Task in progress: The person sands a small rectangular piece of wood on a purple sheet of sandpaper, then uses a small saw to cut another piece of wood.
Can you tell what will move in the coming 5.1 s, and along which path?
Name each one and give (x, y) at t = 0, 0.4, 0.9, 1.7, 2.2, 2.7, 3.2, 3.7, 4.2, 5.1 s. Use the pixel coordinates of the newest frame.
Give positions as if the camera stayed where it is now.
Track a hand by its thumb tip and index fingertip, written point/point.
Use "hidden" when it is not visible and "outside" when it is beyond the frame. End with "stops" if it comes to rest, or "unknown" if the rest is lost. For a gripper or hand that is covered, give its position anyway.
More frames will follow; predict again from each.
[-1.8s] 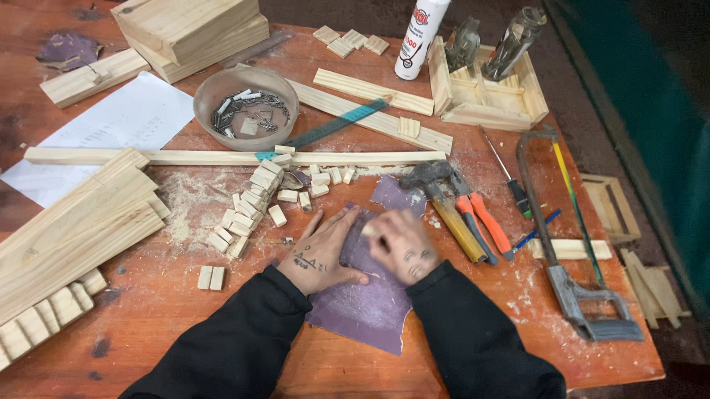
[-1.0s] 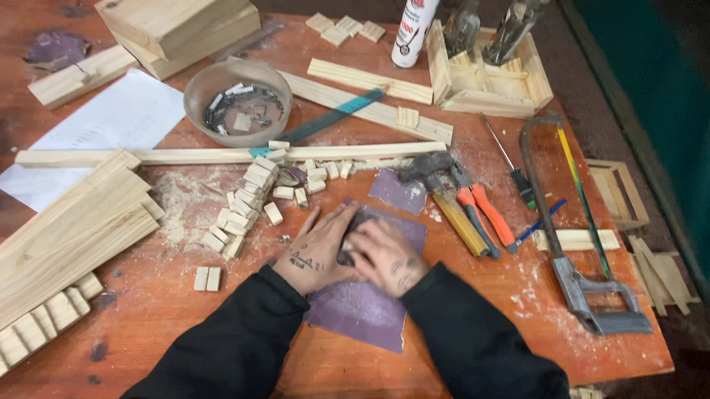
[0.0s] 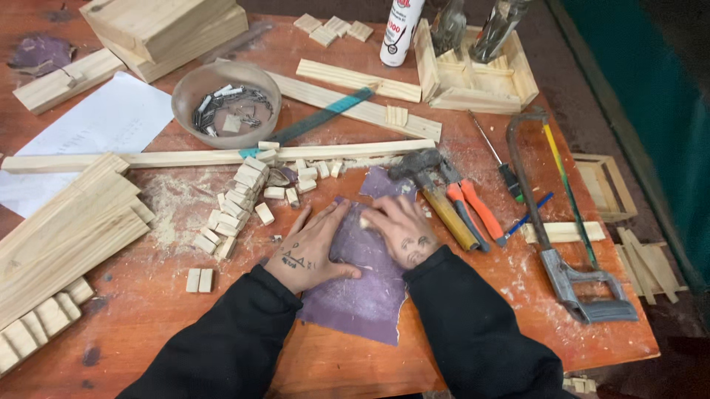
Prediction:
small rectangular wooden block: (366, 222) (356, 229) (351, 230) (358, 216) (361, 224) (359, 222) (357, 222) (354, 223) (354, 226) (352, 229)
left hand: (364, 277)/(349, 199) (344, 286)/(342, 213) (351, 251)/(346, 210) (345, 225)/(350, 208) (347, 227)/(351, 216) (349, 229)/(351, 224) (338, 234)/(349, 222) (348, 236)/(347, 224) (354, 240)/(352, 221) (344, 230)/(342, 228)
right hand: (371, 226)/(360, 217) (354, 241)/(352, 224) (356, 232)/(355, 217) (364, 221)/(360, 206) (372, 216)/(365, 229) (354, 229)/(353, 213) (361, 224)/(356, 212) (357, 231)/(347, 216) (364, 227)/(354, 216) (353, 232)/(348, 218)

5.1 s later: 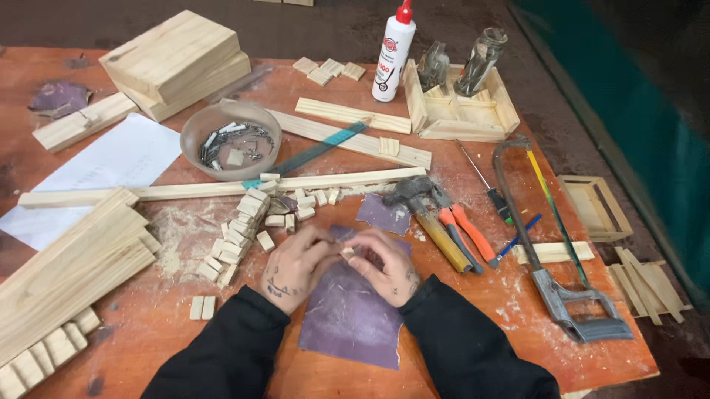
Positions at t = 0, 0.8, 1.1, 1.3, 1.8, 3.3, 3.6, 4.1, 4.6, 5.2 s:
small rectangular wooden block: (347, 254) (352, 251) (346, 260) (359, 238) (339, 264) (349, 250) (342, 255) (351, 243) (355, 236) (353, 246)
left hand: (340, 255)/(337, 253) (354, 295)/(344, 234) (352, 299)/(342, 231) (353, 295)/(343, 227) (351, 299)/(341, 229) (339, 257)/(337, 254) (330, 260)/(324, 260) (328, 256)/(326, 257) (343, 254)/(342, 239) (342, 255)/(341, 251)
right hand: (348, 257)/(343, 243) (354, 256)/(350, 246) (348, 256)/(345, 252) (359, 241)/(356, 240) (345, 259)/(342, 257) (352, 251)/(346, 245) (344, 263)/(338, 248) (355, 253)/(347, 238) (372, 237)/(357, 233) (365, 240)/(356, 242)

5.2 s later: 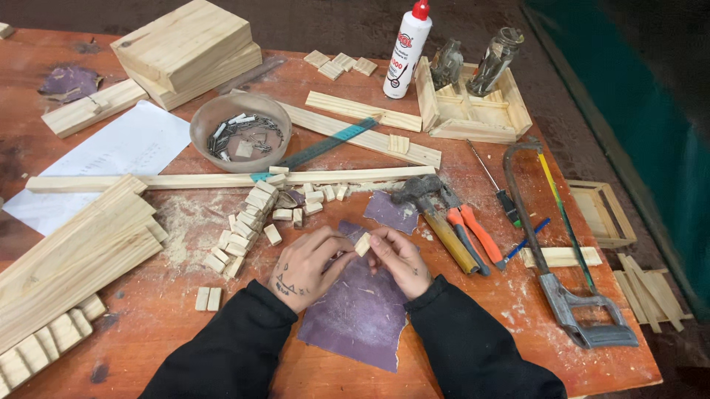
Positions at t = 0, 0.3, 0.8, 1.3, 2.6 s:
left hand: (352, 252)/(351, 248) (350, 253)/(352, 251) (348, 250)/(348, 247) (352, 255)/(341, 249) (358, 291)/(355, 242)
right hand: (374, 238)/(365, 239) (371, 241)/(365, 235) (371, 245)/(365, 229) (364, 252)/(360, 241) (366, 254)/(357, 243)

